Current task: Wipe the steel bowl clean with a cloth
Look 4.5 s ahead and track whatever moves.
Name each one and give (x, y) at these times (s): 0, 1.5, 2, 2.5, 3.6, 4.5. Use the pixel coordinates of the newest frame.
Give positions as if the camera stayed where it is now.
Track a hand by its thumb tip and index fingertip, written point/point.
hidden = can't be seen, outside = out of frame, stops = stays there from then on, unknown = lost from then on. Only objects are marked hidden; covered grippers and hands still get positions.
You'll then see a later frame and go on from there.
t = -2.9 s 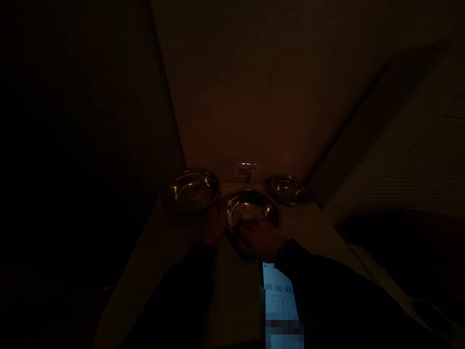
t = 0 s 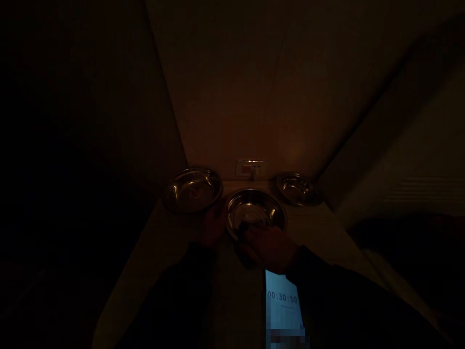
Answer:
round steel bowl: (255, 214) (255, 211) (255, 213) (253, 213) (255, 207) (260, 206)
dark cloth: (245, 240) (245, 233) (237, 238) (235, 243) (240, 229) (246, 224)
left hand: (229, 204)/(233, 197) (237, 217)/(230, 202) (231, 214)/(231, 200) (229, 211)/(228, 199) (233, 208)/(228, 195) (237, 203)/(233, 195)
right hand: (239, 245)/(245, 241) (244, 246)/(248, 240) (232, 239)/(238, 235) (229, 240)/(238, 234) (239, 233)/(243, 229) (243, 230)/(246, 227)

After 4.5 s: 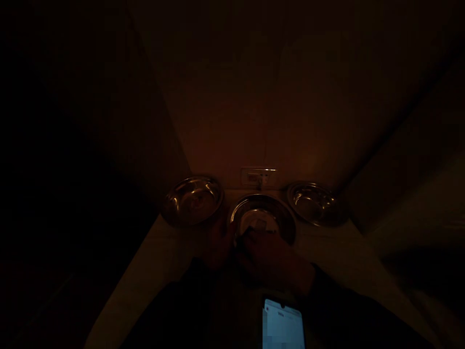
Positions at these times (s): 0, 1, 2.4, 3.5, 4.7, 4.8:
right hand: (237, 253)/(243, 248) (230, 252)/(237, 248) (240, 264)/(246, 259) (233, 260)/(237, 250) (234, 263)/(236, 254) (231, 261)/(232, 250)

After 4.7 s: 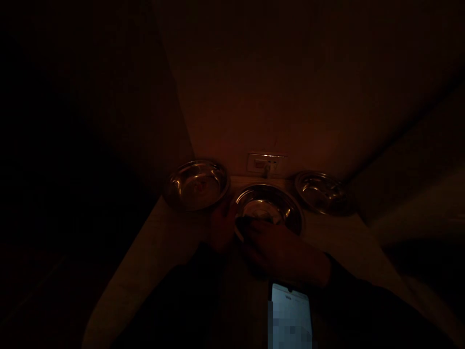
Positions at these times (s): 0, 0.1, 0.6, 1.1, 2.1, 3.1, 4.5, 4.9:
dark cloth: (246, 233) (246, 231) (247, 232) (247, 233) hidden (246, 230) (250, 226) (258, 232)

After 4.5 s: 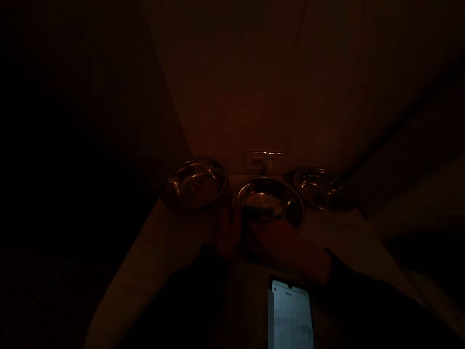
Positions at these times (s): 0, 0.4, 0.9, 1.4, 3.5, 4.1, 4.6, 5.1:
dark cloth: (250, 224) (258, 230) (252, 225) (252, 225) (258, 234) (256, 233) (254, 227) (256, 230)
right hand: (247, 235)/(249, 230) (257, 244)/(256, 239) (254, 243)/(257, 240) (253, 243)/(254, 238) (261, 253)/(261, 249) (260, 255)/(260, 252) (254, 242)/(256, 239) (258, 247)/(259, 244)

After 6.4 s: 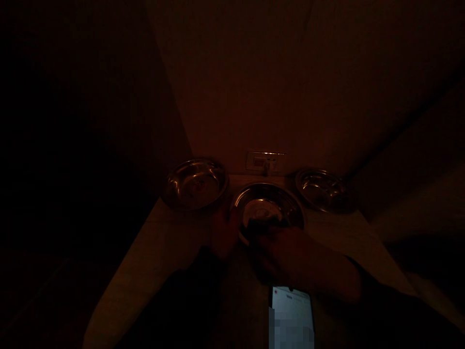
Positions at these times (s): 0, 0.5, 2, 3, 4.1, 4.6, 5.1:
dark cloth: (256, 237) (259, 238) (252, 229) (257, 237) (254, 226) (251, 229) (259, 237)
right hand: (255, 253)/(257, 250) (258, 257)/(260, 255) (248, 248)/(245, 238) (260, 257)/(260, 254) (248, 240)/(251, 237) (249, 250)/(248, 243) (260, 256)/(259, 251)

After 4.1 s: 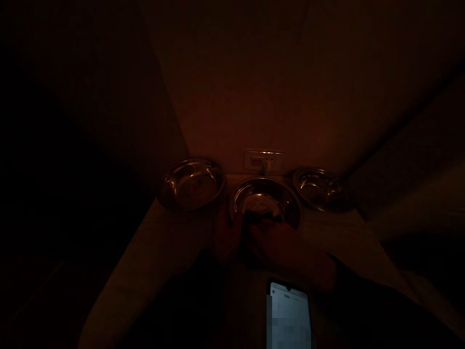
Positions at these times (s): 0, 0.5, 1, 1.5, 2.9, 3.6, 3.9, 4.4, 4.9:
round steel bowl: (265, 208) (264, 214) (267, 215) (266, 217) (264, 217) (264, 217) (265, 220) (263, 214) (265, 218)
dark cloth: (251, 226) (248, 229) (257, 237) (261, 239) (260, 238) (247, 234) (259, 244) (246, 231) (247, 235)
right hand: (246, 240)/(248, 237) (247, 250)/(245, 243) (257, 257)/(257, 251) (262, 259)/(262, 256) (260, 259)/(257, 254) (248, 258)/(243, 249) (260, 263)/(257, 259) (246, 254)/(243, 243) (242, 258)/(239, 246)

